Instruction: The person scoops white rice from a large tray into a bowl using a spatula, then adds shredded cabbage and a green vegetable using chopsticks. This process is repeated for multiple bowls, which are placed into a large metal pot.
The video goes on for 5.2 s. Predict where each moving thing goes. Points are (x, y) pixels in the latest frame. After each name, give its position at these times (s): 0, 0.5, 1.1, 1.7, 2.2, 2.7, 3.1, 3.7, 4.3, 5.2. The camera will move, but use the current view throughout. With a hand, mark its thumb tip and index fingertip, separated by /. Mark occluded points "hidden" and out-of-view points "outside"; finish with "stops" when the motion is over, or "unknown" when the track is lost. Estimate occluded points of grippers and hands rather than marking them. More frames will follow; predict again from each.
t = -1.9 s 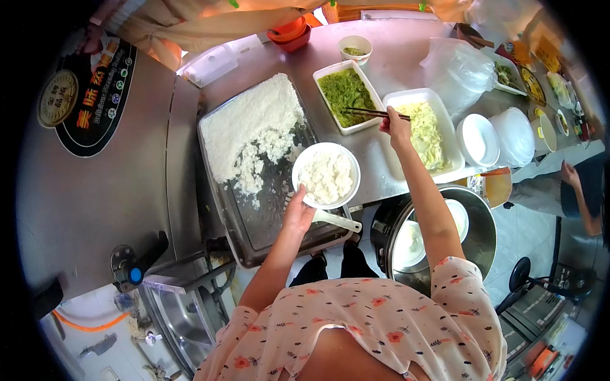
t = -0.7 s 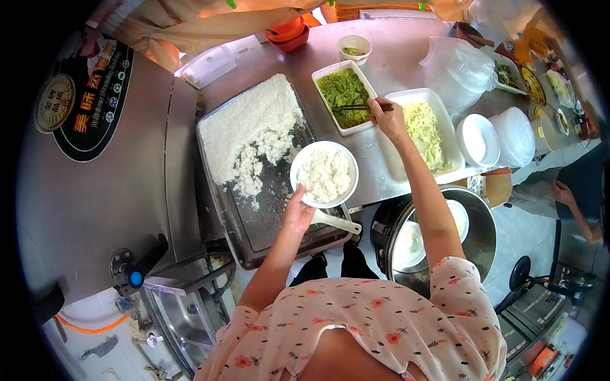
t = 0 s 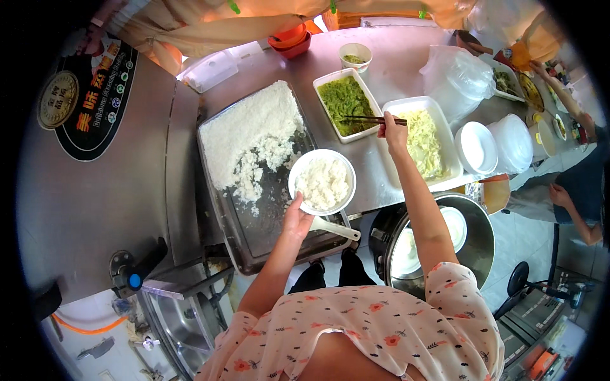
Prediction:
white plastic bowl of rice: (322, 182) (322, 182) (328, 153) (350, 153) (356, 176) (348, 180) (333, 183) (327, 184) (327, 184) (365, 165)
pair of dark chopsticks: (375, 120) (375, 122) (397, 100) (408, 162) (406, 200) (411, 191) (430, 163) (454, 160) (448, 153) (458, 148)
clump of chopped green vegetable: hidden (346, 114) (350, 79) (341, 146) (344, 170) (346, 163) (329, 168) (323, 169) (321, 168) (360, 150)
left hand: (300, 192)/(307, 188) (298, 192)/(307, 189) (305, 165)/(313, 162) (323, 163)/(333, 157) (327, 185)/(338, 178) (323, 190)/(331, 181) (311, 194)/(316, 187) (308, 197)/(312, 192) (306, 196)/(311, 192) (344, 177)/(347, 174)
right hand: (387, 111)/(381, 121) (390, 119)/(386, 124) (421, 103)/(417, 109) (429, 164)/(424, 167) (422, 207)/(418, 206) (443, 195)/(431, 202) (442, 160)/(439, 164) (467, 159)/(460, 165) (462, 156)/(453, 159) (481, 165)/(476, 167)

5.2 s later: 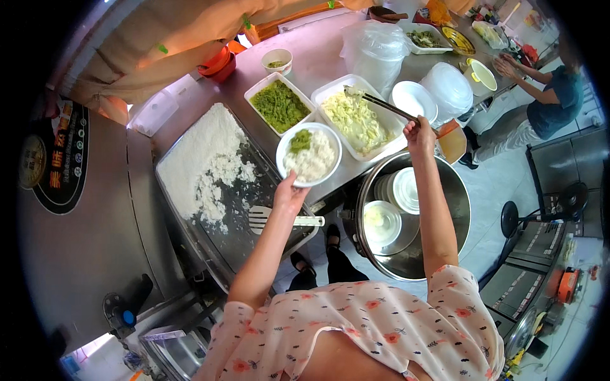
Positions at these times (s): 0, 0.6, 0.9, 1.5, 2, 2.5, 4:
white plastic bowl of rice: (309, 154) (332, 143) (321, 153) (317, 167) (316, 167) (319, 155) (322, 149)
pair of dark chopsticks: (391, 109) (386, 132) (388, 114) (387, 114) (382, 114) (378, 109) (389, 104)
clump of chopped green vegetable: (300, 142) (324, 130) (313, 140) (308, 154) (307, 153) (311, 142) (313, 136)
left hand: (293, 171)/(296, 168) (315, 158)/(319, 156) (305, 169)/(308, 166) (302, 184)/(306, 181) (299, 185)/(303, 182) (302, 172)/(308, 169) (303, 166)/(309, 163)
right hand: (419, 116)/(414, 119) (403, 122)/(400, 132) (411, 105)/(402, 116) (408, 108)/(399, 116) (398, 113)/(394, 117) (405, 118)/(400, 121) (411, 95)/(403, 105)

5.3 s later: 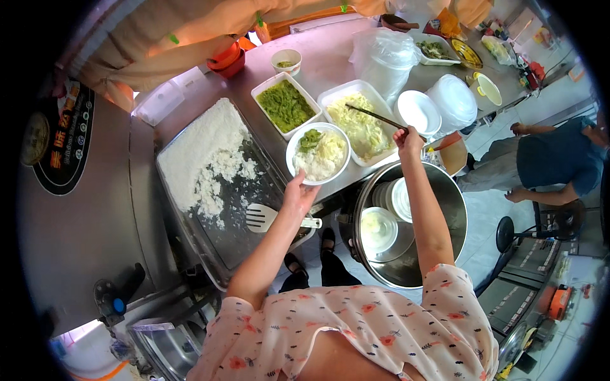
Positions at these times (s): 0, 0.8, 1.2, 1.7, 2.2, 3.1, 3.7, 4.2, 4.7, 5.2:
white plastic bowl of rice: (318, 153) (330, 145) (323, 156) (320, 167) (314, 172) (295, 176) (278, 197) (350, 242) (394, 252) (357, 222)
pair of dark chopsticks: (383, 119) (394, 130) (377, 153) (370, 169) (384, 178) (391, 139) (362, 152) stops
clump of chopped green vegetable: (310, 140) (320, 131) (314, 141) (310, 151) (306, 157) (285, 161) (267, 182) (349, 226) (392, 237) (353, 208)
left hand: (301, 169)/(307, 167) (311, 160)/(317, 158) (302, 173)/(306, 168) (297, 184)/(303, 178) (293, 188)/(301, 185) (276, 194)/(282, 188) (261, 217)/(267, 210) (325, 253)/(331, 242) (367, 268)/(371, 255) (337, 242)/(338, 234)
right hand: (410, 125)/(405, 127) (422, 119)/(412, 128) (401, 148)/(395, 156) (393, 166)/(389, 170) (426, 172)/(411, 177) (403, 139)/(400, 141) (345, 215)/(340, 214) (360, 273)/(360, 261) (407, 279)/(407, 266) (451, 212)/(440, 212)

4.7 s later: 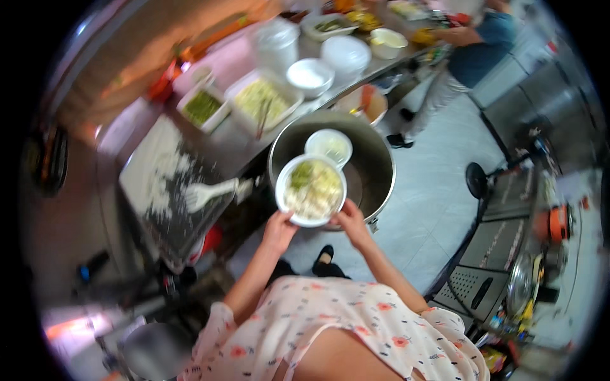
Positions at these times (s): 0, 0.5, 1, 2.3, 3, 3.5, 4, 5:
white plastic bowl of rice: (311, 190) (277, 179) (276, 182) (273, 178) (275, 174) (275, 175) (326, 189) (310, 191)
clear plastic lid: hidden hidden (346, 50) (337, 89) (272, 171) (274, 172) (325, 187) (309, 190)
clump of chopped green vegetable: (302, 175) (269, 167) (268, 168) (265, 165) (267, 161) (267, 161) (321, 178) (306, 180)
left hand: (288, 211)/(293, 201) (262, 199)/(263, 194) (257, 199)/(259, 192) (252, 191)/(254, 184) (246, 186)/(255, 180) (256, 183)/(254, 179) (313, 204)/(297, 196) (277, 218)/(274, 212)
right hand: (333, 212)/(331, 202) (357, 136)/(351, 144) (360, 65)/(360, 66) (343, 92)/(338, 93) (295, 160)/(299, 153) (293, 162)/(290, 168) (344, 183)/(336, 189) (327, 185)/(335, 184)

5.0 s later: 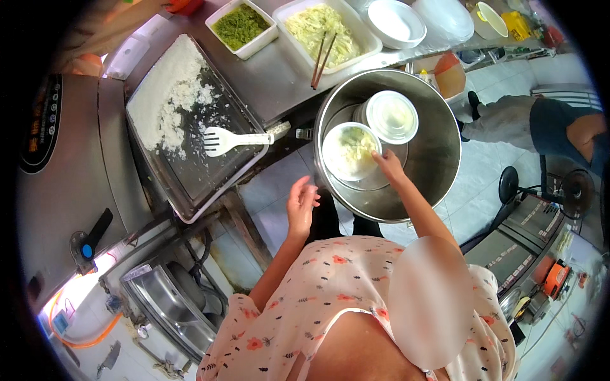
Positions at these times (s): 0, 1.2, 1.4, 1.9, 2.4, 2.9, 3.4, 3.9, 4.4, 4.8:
white slotted spatula: (238, 140) (238, 140) (238, 140) (228, 142) (231, 155) (200, 169) (172, 166) (179, 167) (172, 177) (171, 131)
left hand: (311, 189)/(308, 178) (296, 200)/(294, 188) (286, 191)/(286, 180) (234, 192)/(242, 189) (217, 204)/(225, 198) (215, 216)/(220, 210) (198, 230)/(204, 229) (195, 232)/(201, 233) stops
right hand: (374, 153)/(382, 153) (355, 169)/(354, 171) (319, 157)/(320, 152) (252, 139)/(254, 133) (247, 171)/(246, 157) (221, 171)/(220, 163) (193, 159)/(193, 151) (204, 160)/(197, 150) (194, 173)/(188, 166) (195, 137)/(198, 127)

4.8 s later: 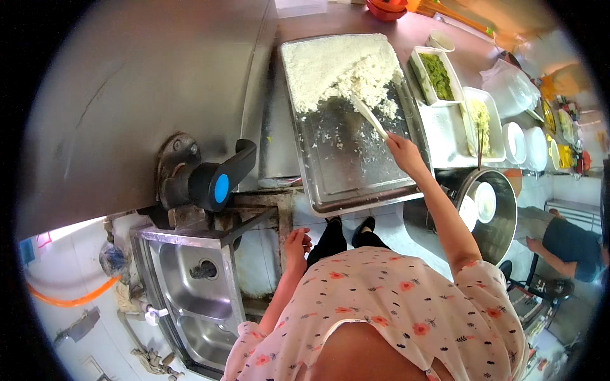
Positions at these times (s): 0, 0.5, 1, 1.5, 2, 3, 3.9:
white slotted spatula: (372, 119) (388, 118) (386, 107) (401, 100) (383, 103) (384, 67) (385, 111)
left hand: (301, 229)/(307, 231) (317, 224)/(322, 230) (334, 225)/(339, 229) (350, 218)/(355, 220) (335, 214)/(342, 214) (325, 218)/(332, 220) (332, 216)/(340, 219)
right hand: (387, 142)/(386, 134) (403, 131)/(401, 130) (397, 118)/(399, 120) (412, 112)/(409, 112) (390, 122)/(387, 118) (400, 73)/(400, 75) (391, 125)/(393, 124)

